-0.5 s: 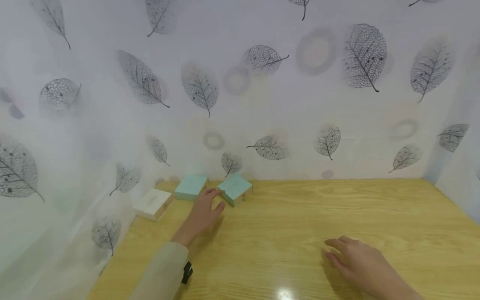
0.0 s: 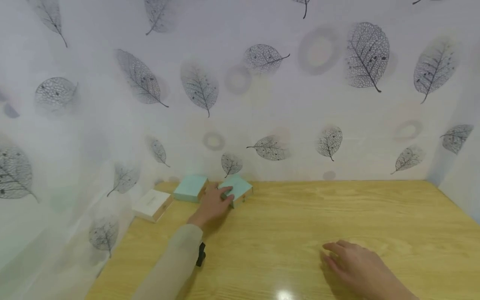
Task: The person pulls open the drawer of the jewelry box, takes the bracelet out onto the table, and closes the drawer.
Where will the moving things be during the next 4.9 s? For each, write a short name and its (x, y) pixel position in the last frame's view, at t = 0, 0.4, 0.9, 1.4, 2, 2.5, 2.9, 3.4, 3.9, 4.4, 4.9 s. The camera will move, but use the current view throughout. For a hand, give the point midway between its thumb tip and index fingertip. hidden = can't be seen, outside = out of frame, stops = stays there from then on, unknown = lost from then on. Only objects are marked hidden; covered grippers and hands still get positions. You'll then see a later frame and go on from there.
teal jewelry box: (235, 189) (235, 191) (234, 202) (233, 207) (231, 209) (233, 216) (234, 221) (236, 226) (242, 233) stops
left hand: (232, 192) (232, 194) (232, 209) (239, 207) (238, 213) (236, 221) (236, 226) (240, 231) (246, 239) (247, 241) (249, 241)
right hand: (324, 255) (320, 256) (322, 254) (321, 252) (311, 248) (311, 248) (309, 247) (305, 242) (301, 241) (287, 240) (270, 236)

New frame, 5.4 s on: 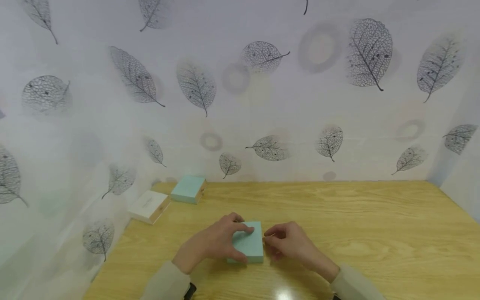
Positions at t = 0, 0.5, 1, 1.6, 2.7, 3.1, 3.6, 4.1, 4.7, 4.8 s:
right hand: (263, 239) (264, 239) (267, 239) (269, 240) (270, 240) (271, 240) stops

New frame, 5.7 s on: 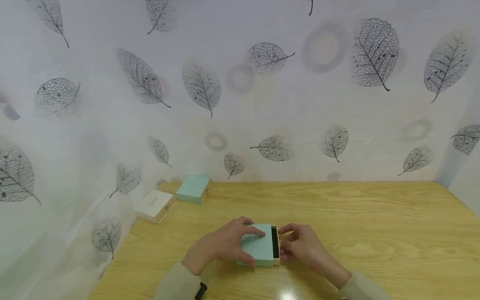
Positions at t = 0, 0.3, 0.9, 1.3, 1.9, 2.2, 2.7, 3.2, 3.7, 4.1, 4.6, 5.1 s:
right hand: (280, 239) (280, 239) (282, 239) (282, 239) (283, 240) (284, 239) (285, 239) (286, 240) (288, 240) (292, 241) (294, 241) (298, 241)

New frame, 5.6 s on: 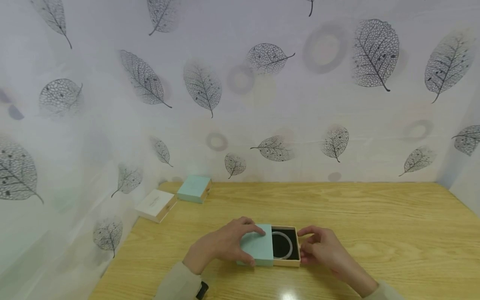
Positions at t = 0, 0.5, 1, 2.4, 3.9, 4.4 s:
right hand: (300, 242) (303, 242) (305, 242) (297, 245) (292, 232) (296, 234)

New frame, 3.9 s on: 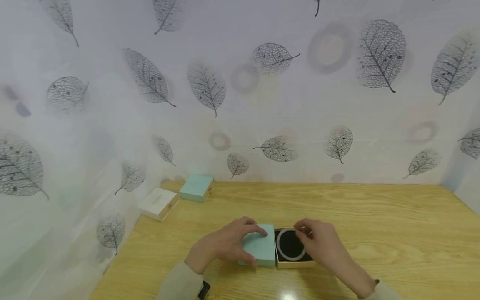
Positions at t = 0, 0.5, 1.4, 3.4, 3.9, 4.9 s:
pale bangle bracelet: (291, 244) (292, 244) (296, 236) (314, 215) (314, 212) (314, 203)
right hand: (295, 233) (299, 235) (304, 229) (324, 211) (324, 207) (324, 201)

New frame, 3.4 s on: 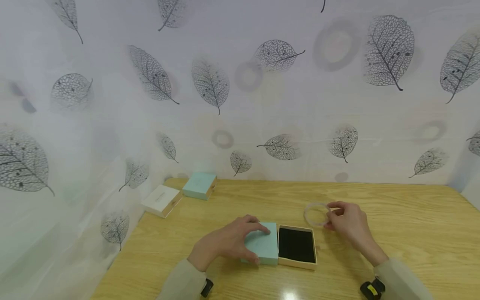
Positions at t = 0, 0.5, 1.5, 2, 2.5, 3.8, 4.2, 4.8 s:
pale bangle bracelet: (317, 214) (318, 211) (318, 202) stops
right hand: (327, 210) (328, 206) (328, 200) (329, 200) (329, 198) (324, 217) (316, 238) (317, 240)

